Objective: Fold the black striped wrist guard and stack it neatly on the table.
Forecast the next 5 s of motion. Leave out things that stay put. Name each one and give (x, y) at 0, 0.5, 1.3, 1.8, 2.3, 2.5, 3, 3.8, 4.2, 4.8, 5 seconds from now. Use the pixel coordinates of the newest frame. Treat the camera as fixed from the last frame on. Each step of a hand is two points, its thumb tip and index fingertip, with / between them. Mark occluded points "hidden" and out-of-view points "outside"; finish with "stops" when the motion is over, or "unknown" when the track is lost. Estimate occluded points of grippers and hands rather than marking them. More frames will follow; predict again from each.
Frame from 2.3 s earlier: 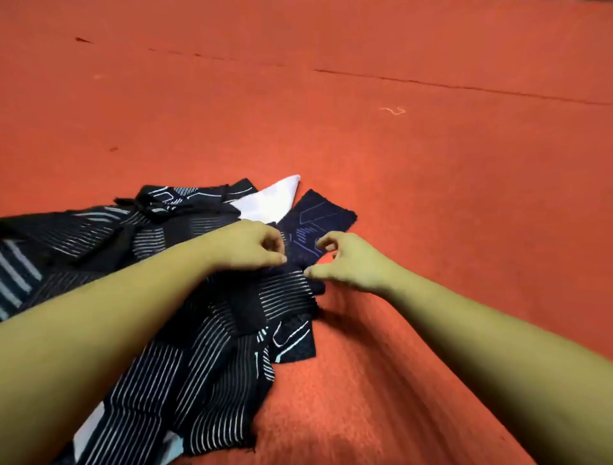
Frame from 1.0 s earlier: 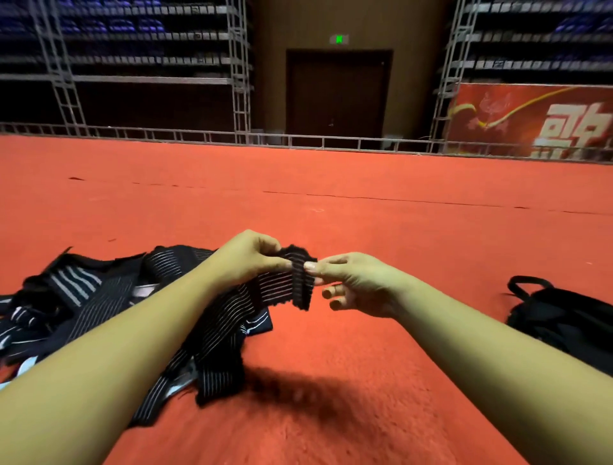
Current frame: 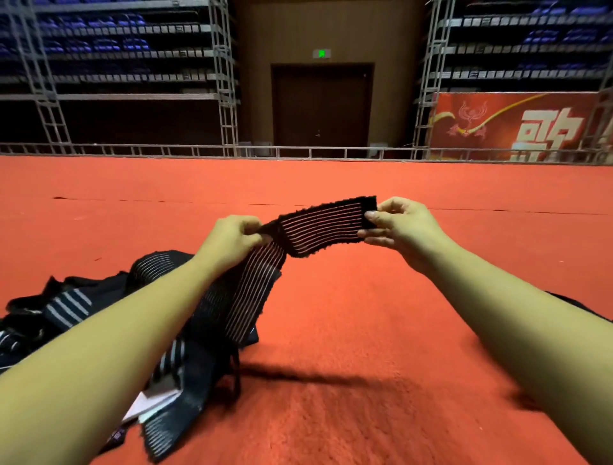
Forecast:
black striped wrist guard: (276, 238) (287, 326) (362, 343) (381, 359) (368, 346) (354, 349) (332, 351) (323, 364) (323, 370) (323, 378) (323, 379)
left hand: (267, 240)/(260, 244) (265, 332)/(263, 322) (328, 306)/(326, 293) (378, 343)/(381, 329) (358, 390)/(365, 376) (337, 401)/(344, 393) (316, 388)/(315, 377) (306, 395)/(308, 391) (314, 390)/(320, 366) (311, 393)/(309, 376) (312, 392)/(310, 363)
right hand: (368, 217)/(374, 214) (369, 285)/(377, 285) (395, 266)/(390, 272) (385, 281)/(376, 268) (399, 261)/(408, 264) (384, 256)/(388, 257) (339, 273)/(341, 272) (327, 297)/(330, 295) (329, 317)/(325, 314) (323, 367)/(322, 360) (323, 369)/(322, 365)

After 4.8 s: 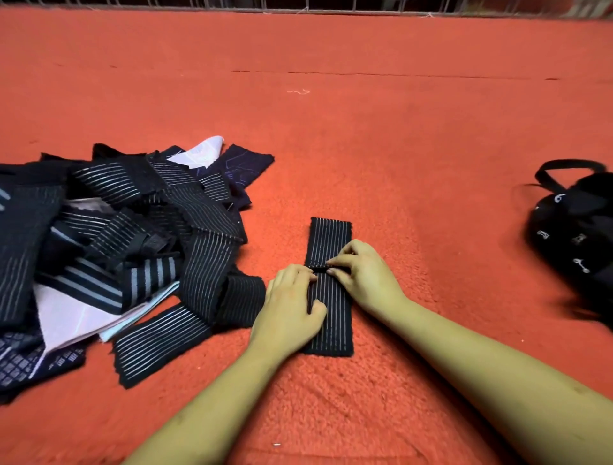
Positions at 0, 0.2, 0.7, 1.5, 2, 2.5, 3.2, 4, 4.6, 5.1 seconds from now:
black striped wrist guard: (330, 286) (331, 288) (331, 285) (325, 305) (325, 318) (325, 318) (338, 317) (401, 309) (436, 282) (446, 221)
left hand: (315, 303)/(313, 282) (317, 302)/(314, 267) (319, 301)/(318, 272) (290, 263)/(299, 275) (312, 294)/(298, 276) (310, 300)/(295, 272) (328, 288)/(319, 277) (382, 307)/(387, 309) (414, 296)/(416, 292) (424, 237)/(422, 214)
right hand: (330, 271)/(328, 263) (331, 275)/(329, 269) (338, 234)/(345, 210) (341, 267)/(331, 259) (342, 339)/(332, 328) (338, 351)/(334, 346) (365, 303)/(369, 317) (413, 257)/(413, 268) (437, 249)/(440, 245) (450, 198)/(452, 195)

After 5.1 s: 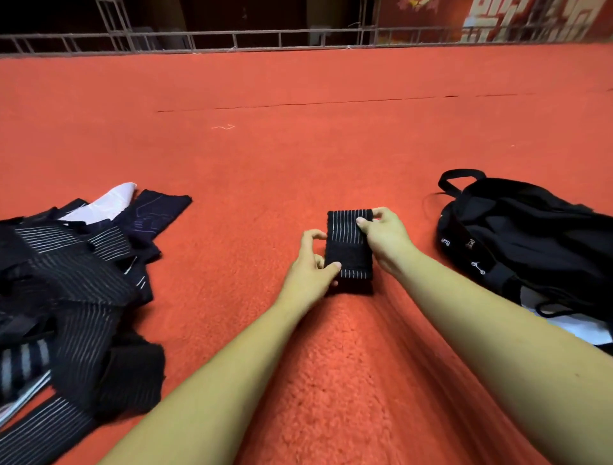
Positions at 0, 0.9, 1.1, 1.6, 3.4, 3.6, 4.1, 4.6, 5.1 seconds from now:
black striped wrist guard: (350, 245) (339, 234) (334, 248) stops
black striped wrist guard: (86, 326) (86, 326) (86, 326) (88, 331) (197, 391) (212, 388) (264, 315) (254, 366) (252, 381)
left hand: (335, 264)/(329, 240) (307, 247)/(304, 242) (242, 235)/(245, 231) (60, 326)/(44, 314) (204, 293)/(210, 275) (210, 294)/(215, 273) (248, 356)/(265, 333) (226, 334)/(254, 328) (213, 321)/(254, 321)
right hand: (358, 219)/(358, 217) (350, 210)/(348, 207) (299, 222)/(296, 222) (77, 329)/(101, 328) (222, 246)/(218, 229) (246, 224)/(278, 222) (280, 186)/(291, 178) (255, 282)/(254, 276) (270, 337)/(254, 331)

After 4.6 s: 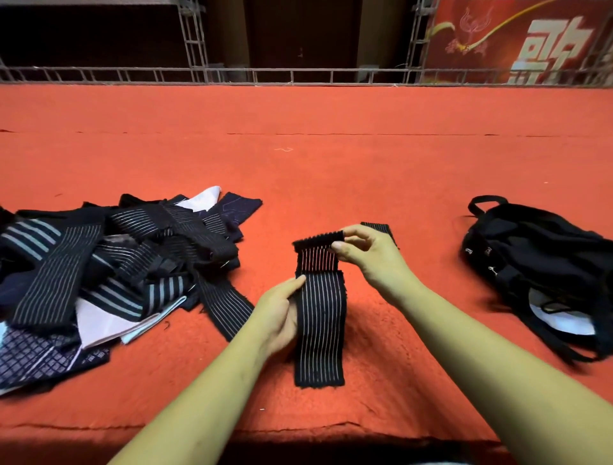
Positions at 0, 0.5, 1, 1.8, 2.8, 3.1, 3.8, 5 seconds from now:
black striped wrist guard: (321, 307) (318, 318) (329, 313) (328, 290) (313, 296) (319, 297) (360, 262) (378, 232)
left hand: (306, 281)/(324, 280) (301, 269)/(325, 275) (336, 303)/(340, 283) (308, 278)/(331, 284) (280, 275)/(292, 272) (312, 267)/(311, 267) (350, 243)/(350, 243) (357, 231)/(358, 228)
right hand: (332, 245)/(332, 242) (335, 286)/(326, 279) (341, 250)/(328, 269) (343, 242)/(343, 239) (336, 319)/(334, 317) (338, 328)/(339, 327) (364, 260)/(361, 258) (391, 230)/(390, 226)

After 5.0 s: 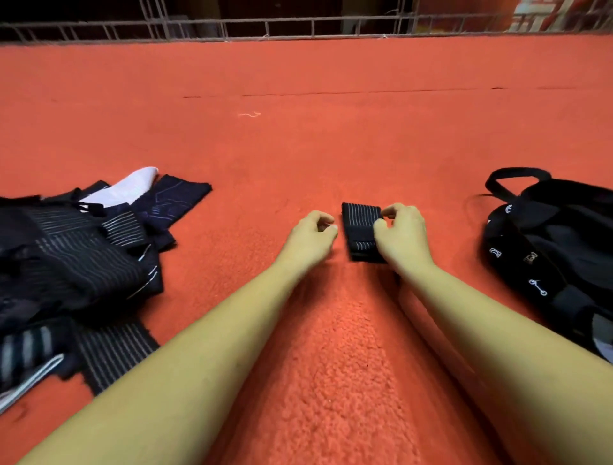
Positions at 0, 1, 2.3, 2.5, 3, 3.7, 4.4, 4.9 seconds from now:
black striped wrist guard: hidden (113, 371) (116, 379) (141, 384) (191, 411) (202, 434) (241, 437) (263, 451)
black patterned sock with light blue tip: hidden hidden hidden (69, 273) (114, 295) (153, 350) (197, 338) (184, 347)
left hand: (332, 229)/(334, 224) (110, 374)/(90, 367) (67, 349)/(89, 369) (28, 302)/(58, 302) (95, 329)/(91, 318) (137, 325)/(137, 378) (191, 351)/(180, 361) (167, 338)/(152, 355)
right hand: (381, 224)/(381, 217) (141, 381)/(154, 393) (134, 352)/(142, 365) (149, 373)/(156, 387) (153, 382)/(189, 390) (227, 399)/(235, 401) (263, 418)/(287, 413) outside/(310, 460)

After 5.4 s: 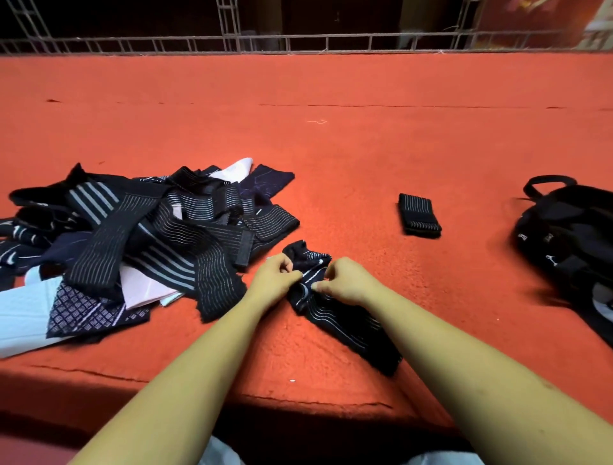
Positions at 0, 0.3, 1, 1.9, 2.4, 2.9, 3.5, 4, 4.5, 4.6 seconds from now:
black striped wrist guard: (350, 326) (347, 324) (366, 327) (366, 270) (365, 268) (364, 271) (354, 295) (356, 294) (366, 278) (367, 277)
left hand: (298, 277)/(290, 274) (323, 278)/(301, 282) (304, 275)/(290, 269) (366, 233)/(369, 222) (372, 268)/(374, 264) (357, 262)/(378, 272) (323, 241)/(362, 254) (353, 264)/(362, 256) (357, 264)/(375, 274) (354, 261)/(371, 271)
right hand: (311, 286)/(326, 287) (314, 295)/(325, 288) (360, 282)/(365, 283) (378, 216)/(373, 213) (411, 173)/(425, 170) (386, 186)/(396, 181) (355, 282)/(353, 273) (369, 251)/(374, 237) (381, 213)/(385, 200) (386, 214)/(389, 200)

